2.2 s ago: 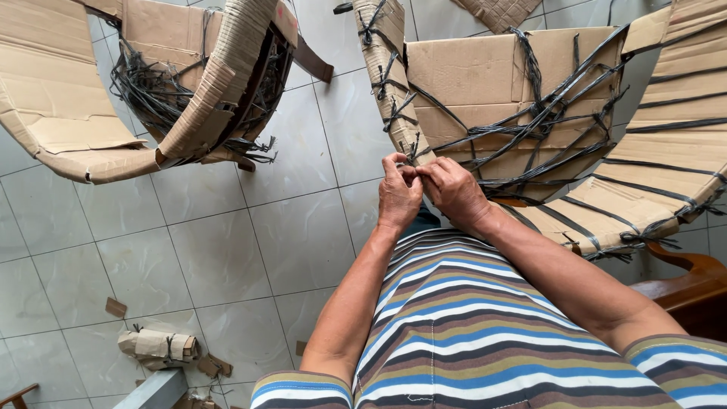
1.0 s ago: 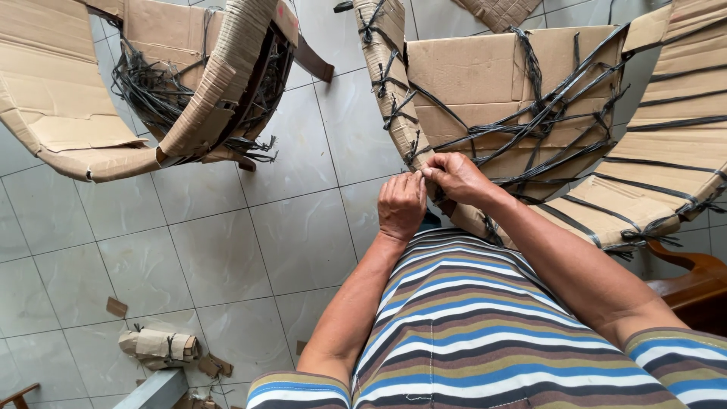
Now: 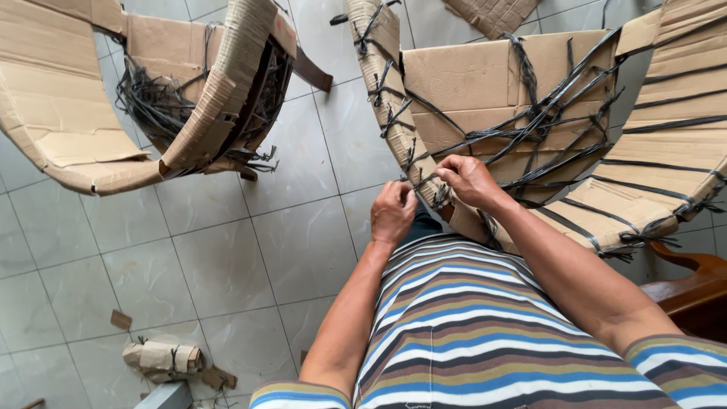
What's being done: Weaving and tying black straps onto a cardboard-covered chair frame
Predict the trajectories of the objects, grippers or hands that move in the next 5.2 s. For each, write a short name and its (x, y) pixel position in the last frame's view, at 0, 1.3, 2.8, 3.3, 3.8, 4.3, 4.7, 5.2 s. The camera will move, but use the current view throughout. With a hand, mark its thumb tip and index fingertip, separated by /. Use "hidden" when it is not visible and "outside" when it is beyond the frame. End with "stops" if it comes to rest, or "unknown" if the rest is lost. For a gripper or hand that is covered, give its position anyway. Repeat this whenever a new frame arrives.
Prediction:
long black strap: (505, 127) (505, 127) (505, 127) (543, 112) (525, 153) (473, 201) (536, 175) (596, 165)
left hand: (411, 194)/(409, 193) (407, 135)/(378, 138) (407, 133)/(380, 140) (406, 133)/(377, 139) (497, 173)/(485, 175) (448, 150)/(461, 153) (465, 142)/(479, 149) (435, 110)/(443, 114)
right hand: (437, 172)/(436, 171) (542, 175)/(537, 176) (502, 157)/(501, 151) (530, 129)/(527, 118) (547, 206)/(527, 198) (551, 220)/(536, 224) (623, 192)/(609, 210) outside

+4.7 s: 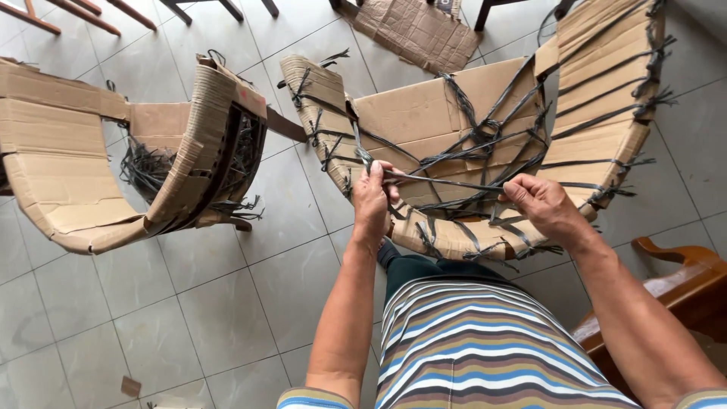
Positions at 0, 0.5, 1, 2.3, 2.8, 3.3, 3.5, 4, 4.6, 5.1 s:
long black strap: (441, 182) (484, 166) (515, 145) (485, 189) (493, 195) (495, 187) (498, 186) (497, 190) (498, 196) (513, 200)
left hand: (375, 162)/(389, 167) (349, 140)/(354, 142) (370, 146)/(387, 155) (355, 186)/(362, 222) (355, 215)/(356, 225) (346, 200)/(344, 227) (344, 201)/(342, 224) (315, 199)/(318, 210) (307, 199)/(311, 215) (322, 209)/(323, 212)
right hand: (505, 185)/(502, 203) (611, 180)/(611, 204) (673, 159)/(662, 185) (598, 174)/(592, 197) (632, 162)/(635, 178) (646, 154)/(644, 176) (652, 155)/(651, 177) (678, 157)/(679, 184) (698, 157)/(707, 191) outside/(722, 195)

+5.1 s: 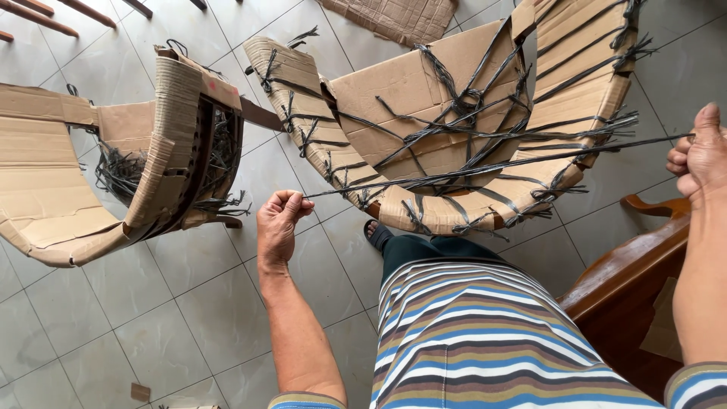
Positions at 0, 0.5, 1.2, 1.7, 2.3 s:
long black strap: (494, 166) (492, 163) (459, 169) (365, 197) (370, 151)
left hand: (299, 194)/(301, 197) (286, 187)/(292, 207) (277, 188)/(285, 205) (356, 191)/(364, 205) (324, 184)/(330, 183)
right hand: (715, 99)/(703, 140) (718, 101)/(698, 128) (724, 124)/(703, 132) (368, 202)/(356, 196) (393, 132)/(397, 141)

